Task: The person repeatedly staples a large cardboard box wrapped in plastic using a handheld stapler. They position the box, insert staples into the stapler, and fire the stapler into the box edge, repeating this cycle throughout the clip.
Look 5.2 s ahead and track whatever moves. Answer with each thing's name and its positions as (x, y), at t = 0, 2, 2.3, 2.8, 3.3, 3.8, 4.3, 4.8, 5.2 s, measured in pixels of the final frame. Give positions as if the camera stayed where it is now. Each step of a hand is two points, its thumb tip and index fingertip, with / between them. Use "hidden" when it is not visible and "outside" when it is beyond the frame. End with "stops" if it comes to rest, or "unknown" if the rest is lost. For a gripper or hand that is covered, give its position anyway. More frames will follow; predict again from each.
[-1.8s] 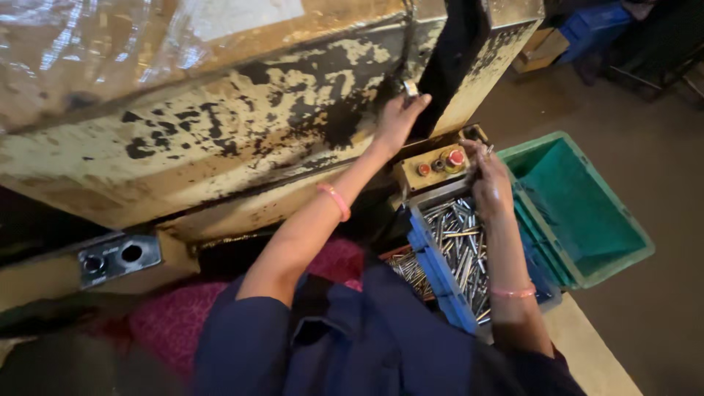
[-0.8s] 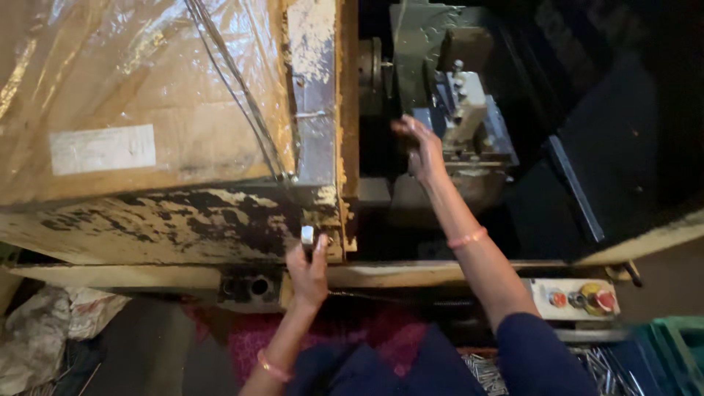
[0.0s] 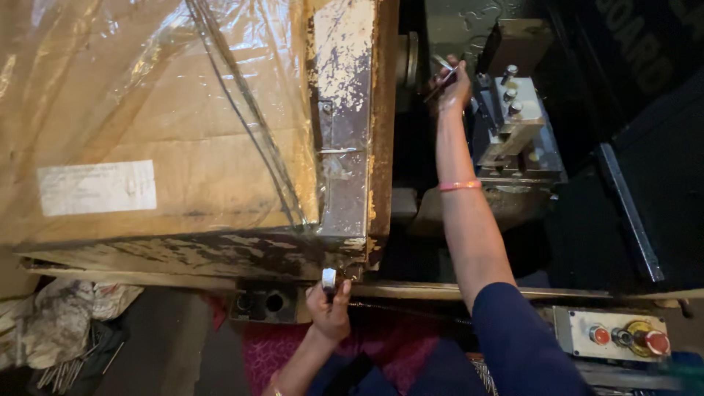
sliding machine door with plastic-covered cardboard top: (137, 215) (118, 202) (118, 202) (118, 202) (118, 202) (118, 202) (113, 205) (285, 210) (362, 224)
steel pin: (441, 85) hidden hidden hidden (420, 54) (420, 54) (420, 54) hidden hidden
steel pin: (442, 62) hidden hidden hidden (420, 153) (444, 184) (467, 210) hidden hidden
left hand: (345, 284)/(345, 290) (249, 304)/(240, 308) (239, 301)/(244, 307) (241, 293)/(220, 291) (258, 288)/(244, 286) (320, 280)/(313, 255) (323, 255)/(325, 237) (311, 254)/(290, 236) (433, 283)/(377, 246)
right hand: (470, 36)/(453, 31) (413, 47)/(403, 49) (410, 39)/(403, 46) (405, 33)/(397, 46) (416, 130)/(397, 115) (445, 154)/(424, 131) (460, 182)/(439, 164) (689, 321)/(693, 316) (693, 365)/(695, 356)

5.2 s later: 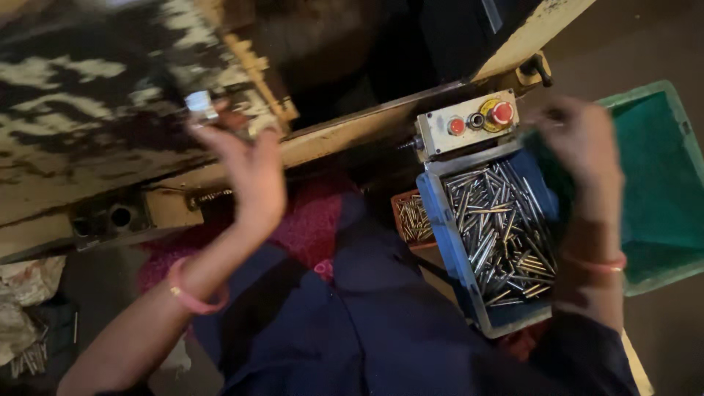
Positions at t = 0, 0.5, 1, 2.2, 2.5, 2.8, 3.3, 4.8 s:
sliding machine door with plastic-covered cardboard top: (93, 77) (210, 36) (214, 29) outside stops
left hand: (271, 131)/(190, 111) (437, 116)/(403, 62) (451, 95)/(456, 34) outside outside outside outside outside
right hand: (534, 123)/(538, 115) (464, 122)/(473, 123) (483, 104)/(495, 98) outside outside outside outside outside

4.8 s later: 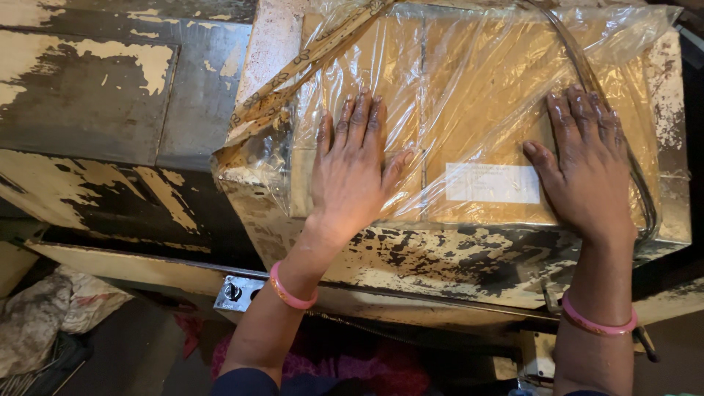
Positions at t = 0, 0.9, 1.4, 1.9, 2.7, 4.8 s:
left hand: (405, 153)/(374, 100) (406, 154)/(376, 101) (406, 155)/(376, 100) (407, 155)/(375, 102) (406, 154)/(374, 102) (375, 237)/(363, 210)

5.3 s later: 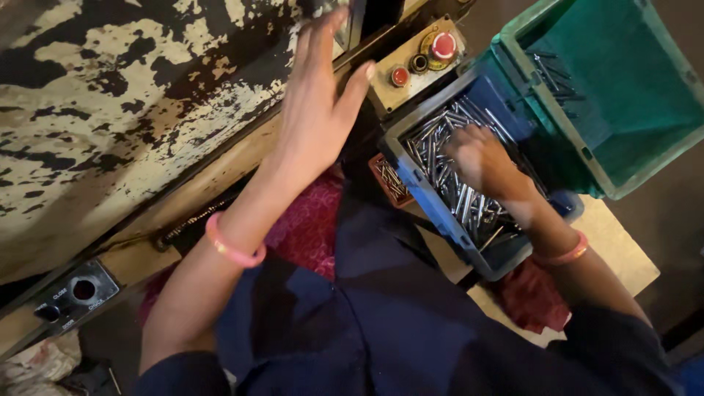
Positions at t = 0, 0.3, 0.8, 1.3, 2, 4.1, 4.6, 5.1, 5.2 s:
sliding machine door with plastic-covered cardboard top: (132, 77) (139, 75) (42, 61) outside outside outside stops
steel pin: hidden hidden (475, 96) (368, 72) outside hidden hidden hidden hidden
black selector switch knob: (47, 312) (47, 312) (47, 312) (47, 312) (47, 312) (92, 290) (125, 282) stops
left hand: (368, 61)/(336, 10) outside/(376, 4) outside (105, 151)/(137, 159) (109, 211)/(138, 208) (98, 288)/(88, 286) (137, 273)/(130, 273) (133, 277)/(129, 277) (127, 277)/(119, 280)
right hand: (457, 164)/(447, 152) (454, 145)/(448, 133) (476, 87)/(461, 65) (374, 74)/(367, 70) outside unknown

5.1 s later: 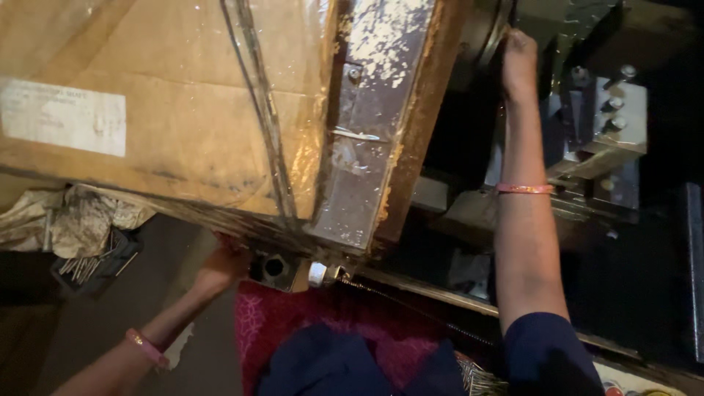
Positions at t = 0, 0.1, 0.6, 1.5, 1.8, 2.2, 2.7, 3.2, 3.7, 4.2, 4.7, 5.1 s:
sliding machine door with plastic-covered cardboard top: (116, 165) (116, 165) (116, 165) (90, 167) (112, 149) (243, 171) (517, 306) (596, 365) (595, 268) stops
steel pin: hidden hidden hidden (503, 192) (525, 219) (579, 276) hidden hidden hidden hidden hidden hidden
steel pin: hidden hidden hidden hidden hidden hidden hidden hidden outside (461, 332) (396, 327) (434, 236)
black selector switch knob: (249, 262) (248, 260) (247, 253) (243, 275) stops
left hand: (253, 261)/(249, 256) (251, 258)/(243, 251) (252, 244)/(236, 239) (324, 261)/(325, 229) (332, 243)/(293, 210) (370, 271)/(325, 231) outside/(539, 335) outside outside (468, 352)/(474, 351) (427, 339)/(415, 333) (421, 130)/(450, 58)
right hand: (508, 11)/(492, 27) (504, 9)/(489, 28) (503, 20)/(484, 43) (515, 174)/(501, 149) (543, 198)/(531, 175) (576, 286)/(561, 270) outside outside outside outside outside outside

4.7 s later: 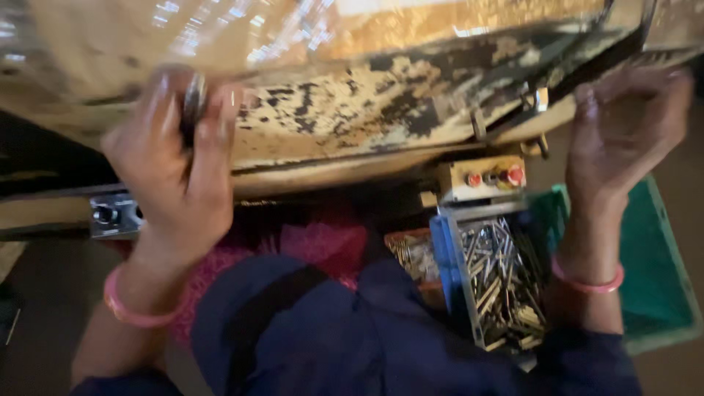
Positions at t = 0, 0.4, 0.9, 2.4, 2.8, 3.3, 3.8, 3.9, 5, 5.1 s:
steel pin: (194, 101) (193, 8) outside outside outside outside outside outside outside outside
left hand: (222, 97)/(224, 111) outside outside outside outside outside outside outside outside outside
right hand: (576, 98)/(609, 80) outside outside outside outside outside outside stops

